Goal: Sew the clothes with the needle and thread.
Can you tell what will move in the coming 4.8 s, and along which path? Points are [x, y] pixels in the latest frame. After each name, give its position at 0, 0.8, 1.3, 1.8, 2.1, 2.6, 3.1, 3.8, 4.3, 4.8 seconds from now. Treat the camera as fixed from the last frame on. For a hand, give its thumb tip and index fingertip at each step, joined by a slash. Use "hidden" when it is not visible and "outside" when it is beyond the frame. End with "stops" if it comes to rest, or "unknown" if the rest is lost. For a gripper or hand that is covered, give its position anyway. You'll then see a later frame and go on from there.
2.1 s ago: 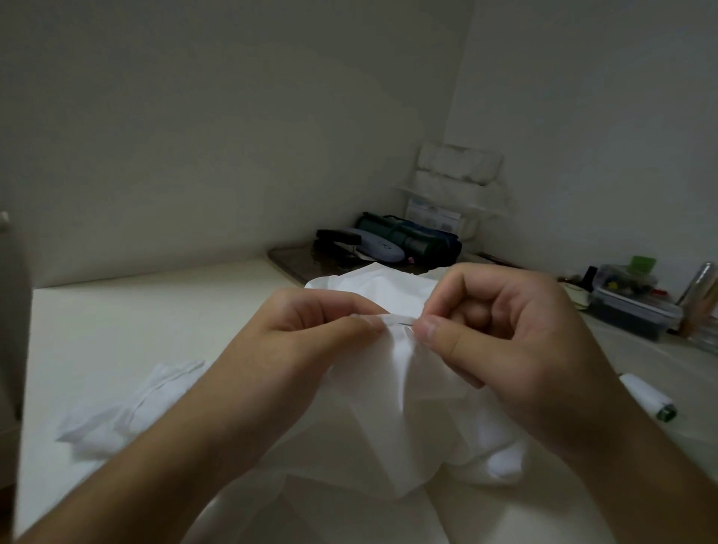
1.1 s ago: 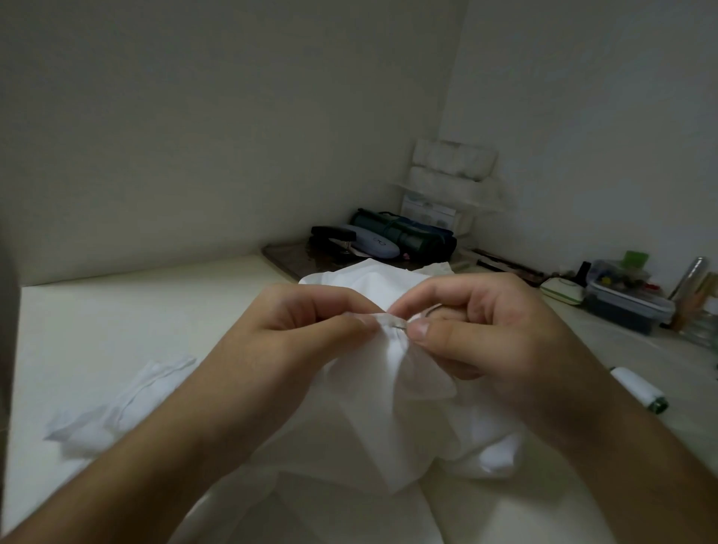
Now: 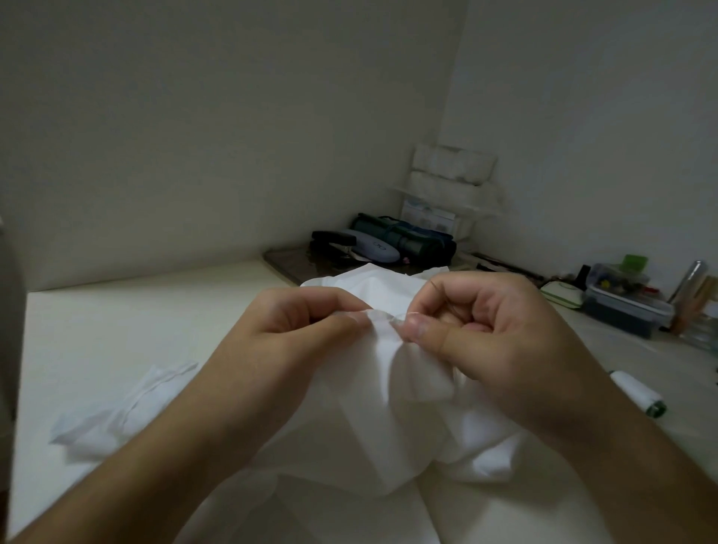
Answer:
sewing needle with white thread: [398, 320] [395, 316] [408, 318] [398, 319] [397, 326] [403, 322] [403, 326] [404, 322] [407, 328] [404, 333]
left hand: [361, 319]/[381, 331] [365, 317]/[390, 335] [372, 321]/[392, 339] [368, 318]/[381, 345] [370, 320]/[368, 351] [369, 320]/[367, 349] [375, 319]/[377, 346] [374, 319]/[368, 347] [377, 323]/[381, 354] [394, 333]/[392, 362]
right hand: [399, 324]/[413, 343] [415, 318]/[424, 332] [423, 316]/[435, 333] [409, 321]/[413, 344] [411, 321]/[412, 341] [418, 320]/[424, 338] [409, 323]/[426, 338] [417, 327]/[418, 332] [417, 334]/[421, 337] [404, 344]/[416, 354]

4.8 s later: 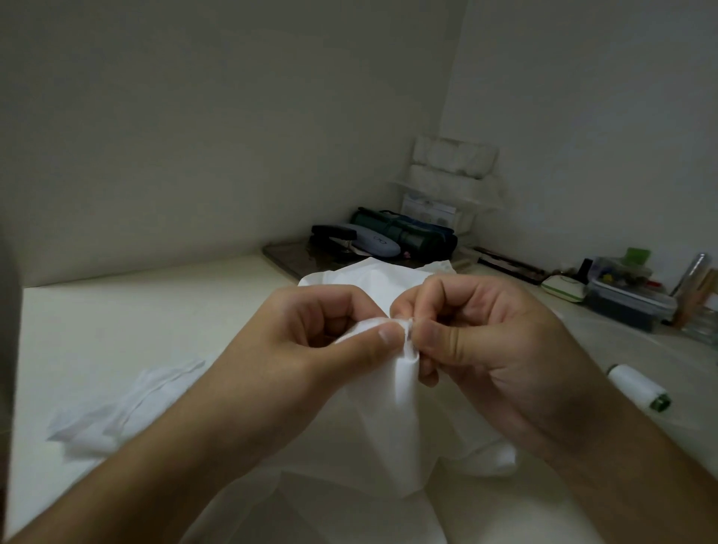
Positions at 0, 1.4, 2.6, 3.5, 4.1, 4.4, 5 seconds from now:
sewing needle with white thread: [408, 326] [382, 307] [476, 237] [443, 275] [422, 297] [466, 255] [469, 260]
left hand: [399, 326]/[396, 355] [380, 320]/[388, 331] [378, 340]/[402, 305] [371, 323]/[378, 353] [381, 332]/[386, 362] stops
right hand: [409, 337]/[422, 347] [404, 326]/[407, 295] [468, 256]/[454, 262] [413, 304]/[431, 317] [394, 328]/[404, 340] [442, 285]/[442, 281] [447, 284]/[450, 294]

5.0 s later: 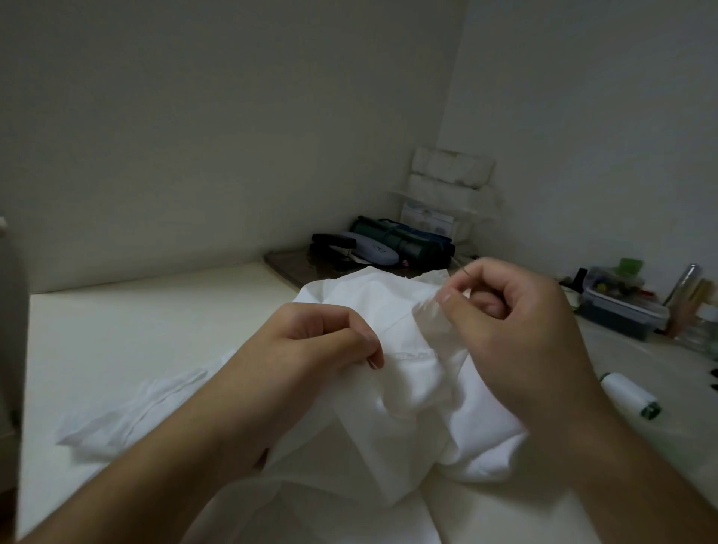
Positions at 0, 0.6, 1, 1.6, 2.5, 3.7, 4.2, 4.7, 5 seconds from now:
sewing needle with white thread: [464, 273] [453, 287] [423, 328] [459, 303] [463, 290] [429, 274] [412, 284] [398, 318] [401, 322]
left hand: [376, 343]/[383, 371] [375, 343]/[383, 373] [382, 342]/[388, 373] [367, 339]/[384, 344] [373, 335]/[381, 316] [376, 318]/[376, 325] [367, 324]/[378, 333] [371, 322]/[383, 326] [396, 334]/[386, 325]
right hand: [443, 295]/[446, 305] [439, 308]/[451, 332] [387, 336]/[385, 345] [432, 319]/[440, 337] [404, 317]/[409, 336] [438, 304]/[428, 324] [423, 305]/[415, 337] [414, 322]/[425, 351] [414, 325]/[431, 354]

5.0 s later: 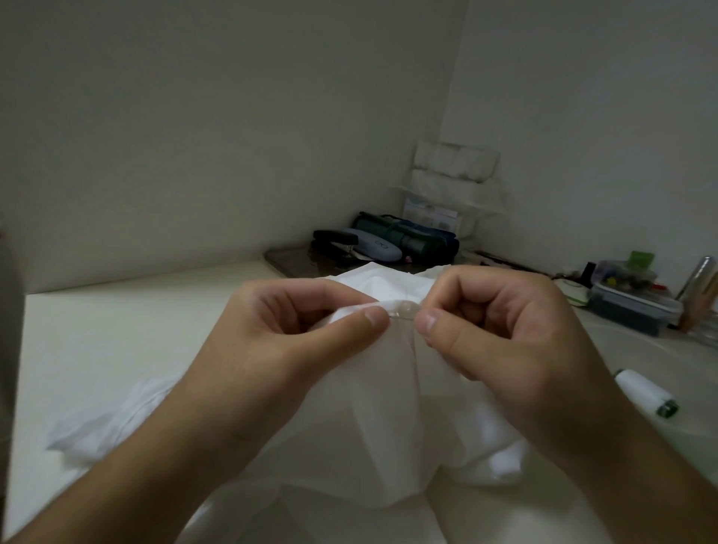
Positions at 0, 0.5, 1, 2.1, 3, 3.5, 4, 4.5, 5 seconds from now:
sewing needle with white thread: [404, 317] [401, 325] [403, 322] [406, 326] [404, 324] [404, 320] [405, 324] [409, 329] [397, 330]
left hand: [399, 330]/[388, 320] [382, 321]/[390, 324] [375, 320]/[376, 334] [377, 321]/[379, 329] [377, 323]/[379, 329] [371, 318]/[378, 327] [374, 319]/[378, 330] [384, 321]/[390, 331] [386, 328]/[391, 337]
right hand: [418, 321]/[436, 351] [409, 326]/[427, 356] [415, 320]/[435, 352] [416, 323]/[435, 354] [416, 321]/[434, 338] [418, 325]/[428, 337] [418, 328]/[432, 337] [418, 333]/[439, 343] [401, 343]/[412, 351]

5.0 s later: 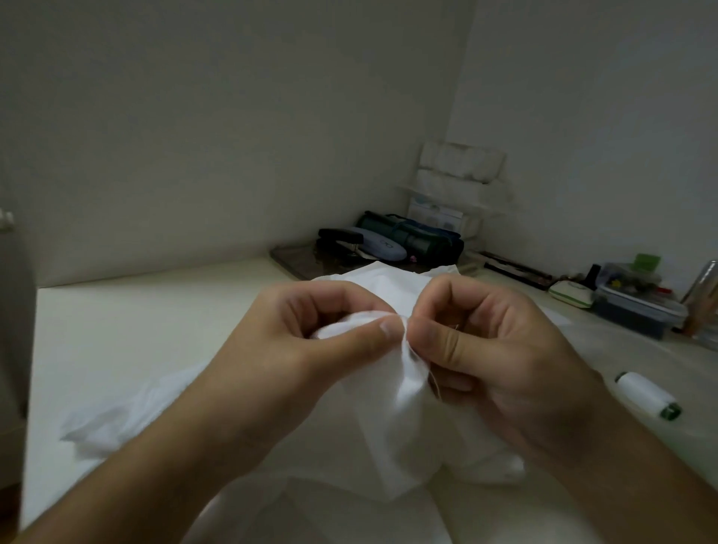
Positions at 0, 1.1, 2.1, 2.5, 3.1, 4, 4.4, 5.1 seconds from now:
sewing needle with white thread: [406, 329] [399, 319] [415, 330] [499, 258] [455, 304] [501, 281] [459, 312] [492, 290]
left hand: [396, 327]/[399, 336] [377, 314]/[391, 331] [388, 341]/[393, 352] [357, 334]/[391, 308] [364, 330]/[393, 346] [386, 324]/[394, 351] stops
right hand: [410, 341]/[421, 349] [410, 331]/[413, 334] [420, 322]/[426, 321] [478, 268]/[468, 268] [411, 321]/[422, 330] [471, 281]/[470, 288] [419, 318]/[429, 339] [463, 290]/[468, 316]

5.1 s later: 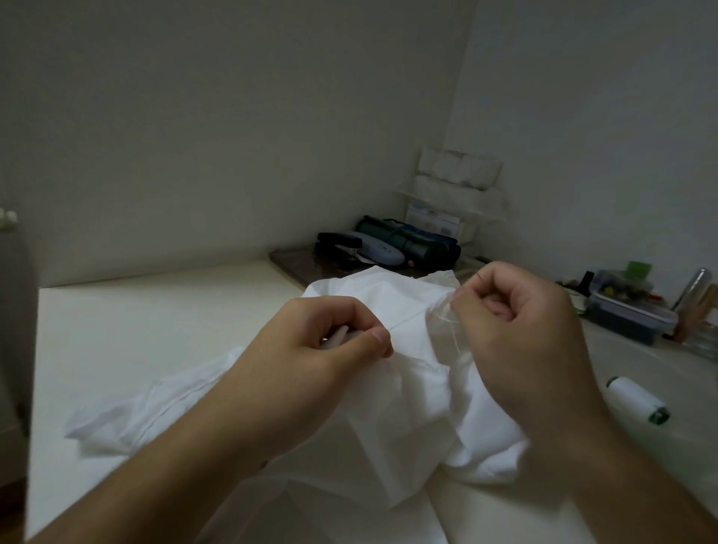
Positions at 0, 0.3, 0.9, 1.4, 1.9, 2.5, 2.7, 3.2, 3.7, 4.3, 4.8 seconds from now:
sewing needle with white thread: [487, 296] [438, 328] [465, 305] [451, 306] [466, 286] [479, 274] [482, 273] [484, 273] [485, 261] [409, 326] [437, 320]
left hand: [382, 328]/[391, 352] [392, 330]/[397, 349] [370, 323]/[387, 330] [374, 322]/[386, 302] [377, 320]/[377, 303] [391, 308]/[369, 320] [387, 306]/[372, 313] [378, 310]/[375, 313] [383, 308]/[387, 311] [409, 324]/[396, 312] [395, 319]/[395, 314]
right hand: [459, 295]/[463, 320] [397, 334]/[393, 340] [434, 309]/[441, 332] [414, 311]/[403, 317] [440, 300]/[441, 332] [442, 291]/[446, 321] [451, 292]/[451, 322] [454, 294]/[450, 320] [485, 268]/[448, 250] [414, 330]/[434, 349] [452, 329]/[469, 349]

